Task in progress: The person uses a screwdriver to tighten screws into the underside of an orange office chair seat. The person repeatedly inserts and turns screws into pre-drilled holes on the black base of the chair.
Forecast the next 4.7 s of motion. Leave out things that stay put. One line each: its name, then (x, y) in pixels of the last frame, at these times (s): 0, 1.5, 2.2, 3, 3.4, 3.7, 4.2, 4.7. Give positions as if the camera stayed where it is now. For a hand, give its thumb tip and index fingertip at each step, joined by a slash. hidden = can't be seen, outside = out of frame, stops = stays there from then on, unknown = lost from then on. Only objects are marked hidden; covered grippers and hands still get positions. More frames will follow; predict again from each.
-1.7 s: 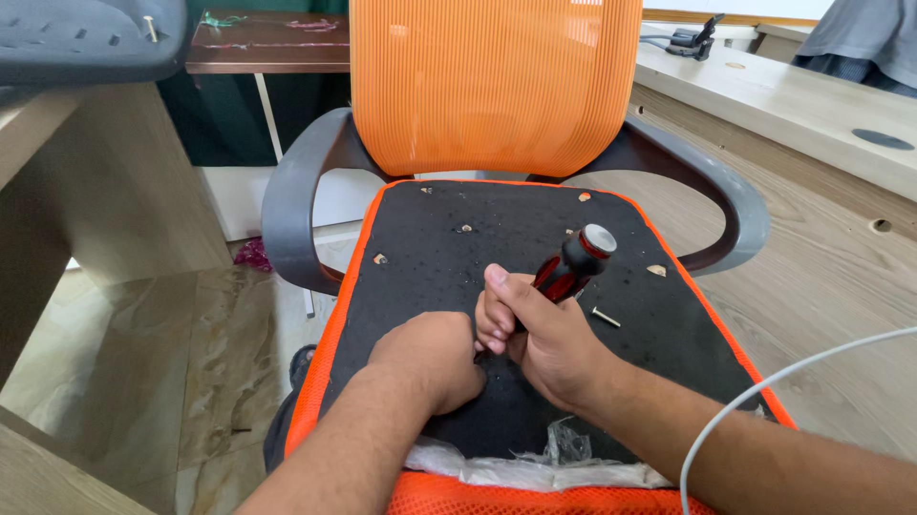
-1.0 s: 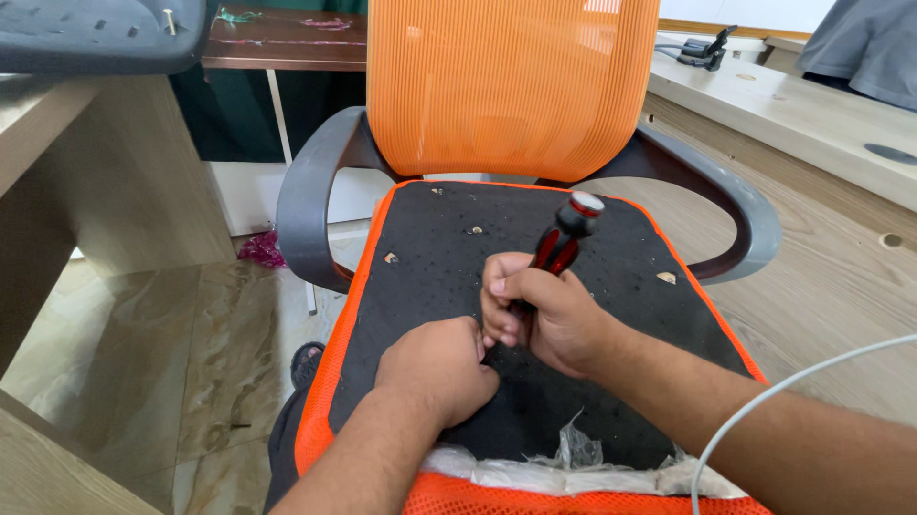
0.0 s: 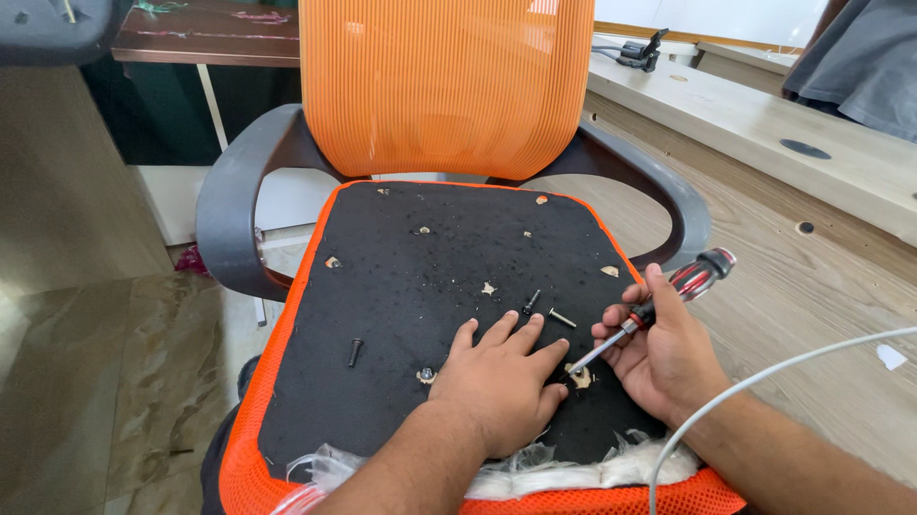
red and black screwdriver: (653, 308) (664, 288) (625, 242) (556, 216) (559, 223) (566, 232) stops
left hand: (562, 395)/(562, 343) (579, 374)/(571, 360) (501, 327)/(478, 292) (490, 284)/(485, 283) (484, 284)/(480, 286) stops
right hand: (657, 271)/(635, 298) (658, 281)/(650, 276) (616, 236)/(610, 229) (527, 208)/(540, 212) (543, 225)/(545, 219) (561, 227)/(555, 220) (554, 230)/(555, 230) (556, 229)/(571, 220)

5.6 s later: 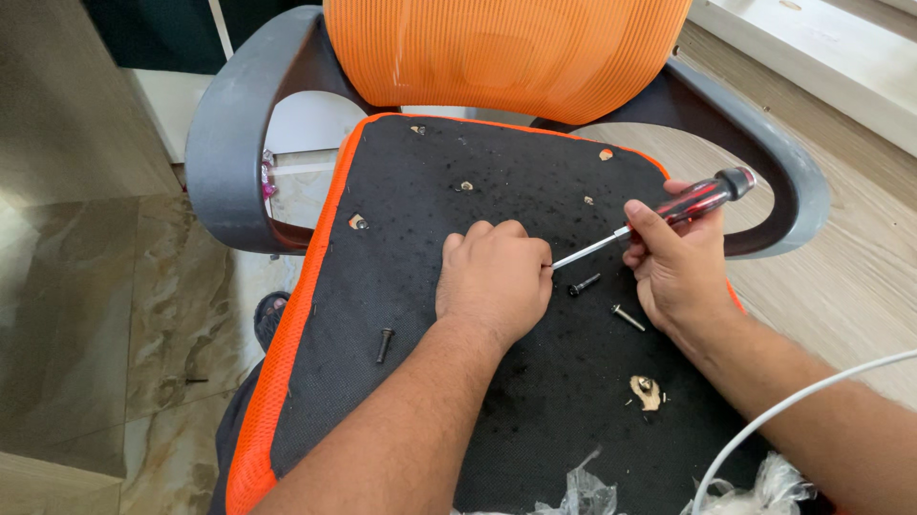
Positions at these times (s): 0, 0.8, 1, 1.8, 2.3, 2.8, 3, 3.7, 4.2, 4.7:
right hand: (636, 211)/(676, 184) (653, 229)/(674, 183) (638, 219)/(678, 187) (656, 227)/(670, 191) (662, 227)/(667, 202) (656, 214)/(658, 205) (656, 231)/(660, 206) (651, 224)/(667, 199) (651, 225)/(684, 198) (654, 221)/(690, 200)

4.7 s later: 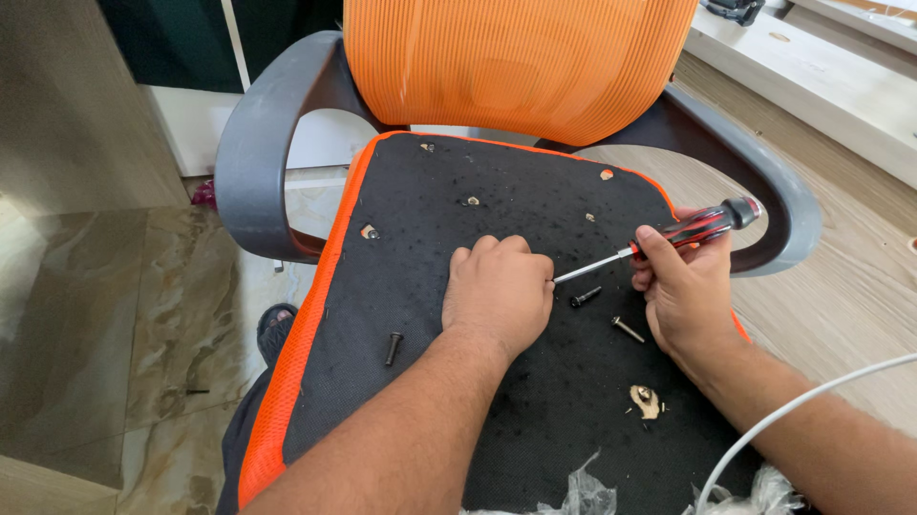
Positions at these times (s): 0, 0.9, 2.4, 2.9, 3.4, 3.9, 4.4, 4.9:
red and black screwdriver: (656, 242) (654, 243) (638, 194) (633, 190) (665, 252) (682, 260) (678, 258) (707, 280)
black screw: (585, 296) (585, 296) (585, 296) (585, 296) (585, 296) (633, 368) (607, 368) hidden
left hand: (545, 284)/(543, 289) (545, 286)/(544, 287) (551, 296)/(537, 285) (551, 285)/(537, 281) (552, 288)/(537, 280) (549, 299)/(539, 281) (584, 363)/(550, 295) (606, 357)/(602, 345)
right hand: (647, 236)/(681, 216) (657, 251)/(686, 214) (614, 200)/(647, 163) (613, 189)/(646, 159) (672, 227)/(669, 230) (656, 192)/(676, 229) (681, 179)/(680, 219) (757, 211)/(729, 249)

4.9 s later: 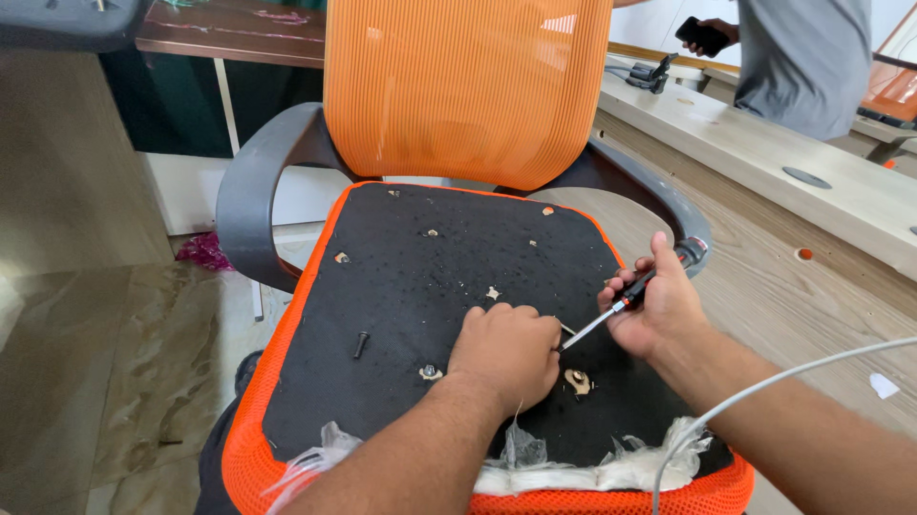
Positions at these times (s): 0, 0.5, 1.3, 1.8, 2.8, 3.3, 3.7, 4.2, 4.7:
red and black screwdriver: (633, 293) (662, 305) (700, 297) (725, 286) (611, 243) (568, 251) (569, 257) (576, 258) (577, 266)
left hand: (550, 358)/(547, 350) (551, 348)/(545, 345) (589, 425)/(565, 379) (586, 365)/(565, 358) (507, 305)/(510, 303) (489, 311)/(484, 301) (494, 299)/(480, 300) stops
right hand: (663, 235)/(646, 266) (695, 237)/(673, 267) (744, 240)/(712, 245) (771, 242)/(736, 233) (645, 212)/(642, 215) (580, 224)/(587, 226) (580, 226)/(607, 227) (593, 244)/(618, 224) (587, 244)/(621, 238)

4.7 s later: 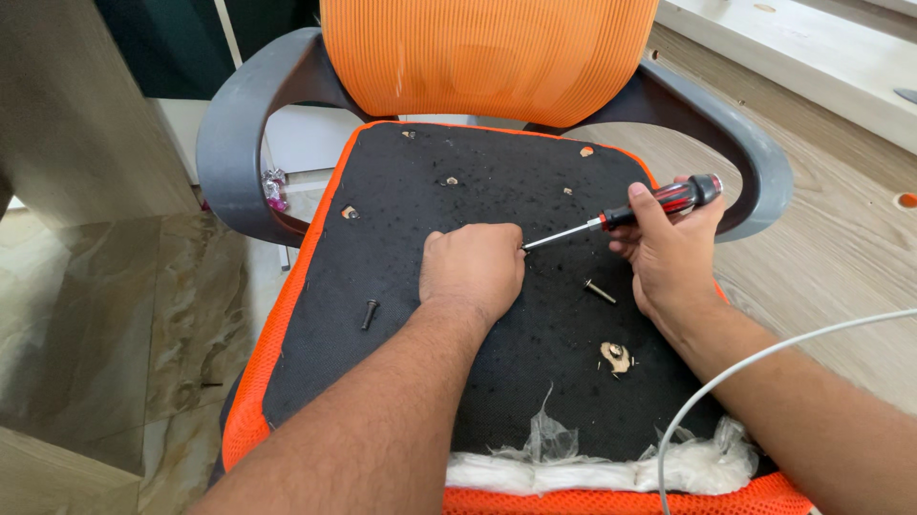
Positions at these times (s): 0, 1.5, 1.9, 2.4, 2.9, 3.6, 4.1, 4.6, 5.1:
red and black screwdriver: (625, 216) (628, 209) (628, 211) (627, 210) (628, 209) (630, 209) (594, 162) (471, 151) (445, 144)
left hand: (519, 254)/(513, 263) (519, 267)/(508, 279) (524, 263)/(513, 268) (519, 266)/(506, 283) (522, 267)/(509, 275) (514, 266)/(510, 277) (422, 226)/(425, 219) (369, 226)/(365, 224) (355, 227)/(357, 225)
right hand: (640, 189)/(682, 181) (629, 192)/(682, 173) (630, 190)/(683, 176) (645, 205)/(677, 184) (638, 201)/(680, 175) (644, 200)/(683, 176) (607, 154)/(644, 130) (489, 140)/(514, 109) (457, 133)/(483, 95)

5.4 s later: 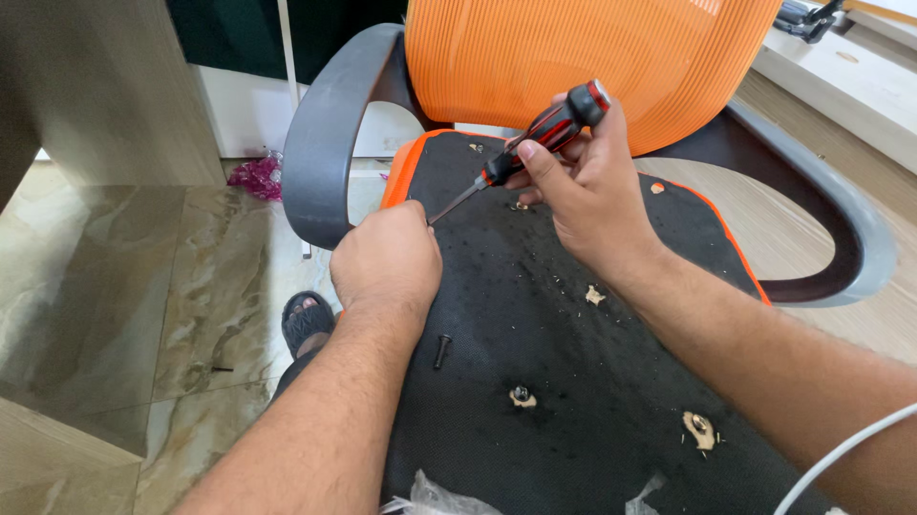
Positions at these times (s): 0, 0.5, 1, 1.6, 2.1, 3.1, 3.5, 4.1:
red and black screwdriver: (516, 157) (508, 158) (501, 151) (480, 134) (473, 125) (474, 128) (481, 133) (477, 127)
right hand: (531, 146)/(558, 107) (517, 152)/(548, 107) (512, 125)/(536, 101) (478, 115)/(509, 67) (478, 111)/(490, 59) (478, 105)/(490, 54) (491, 82)/(507, 36) (497, 93)/(505, 12)

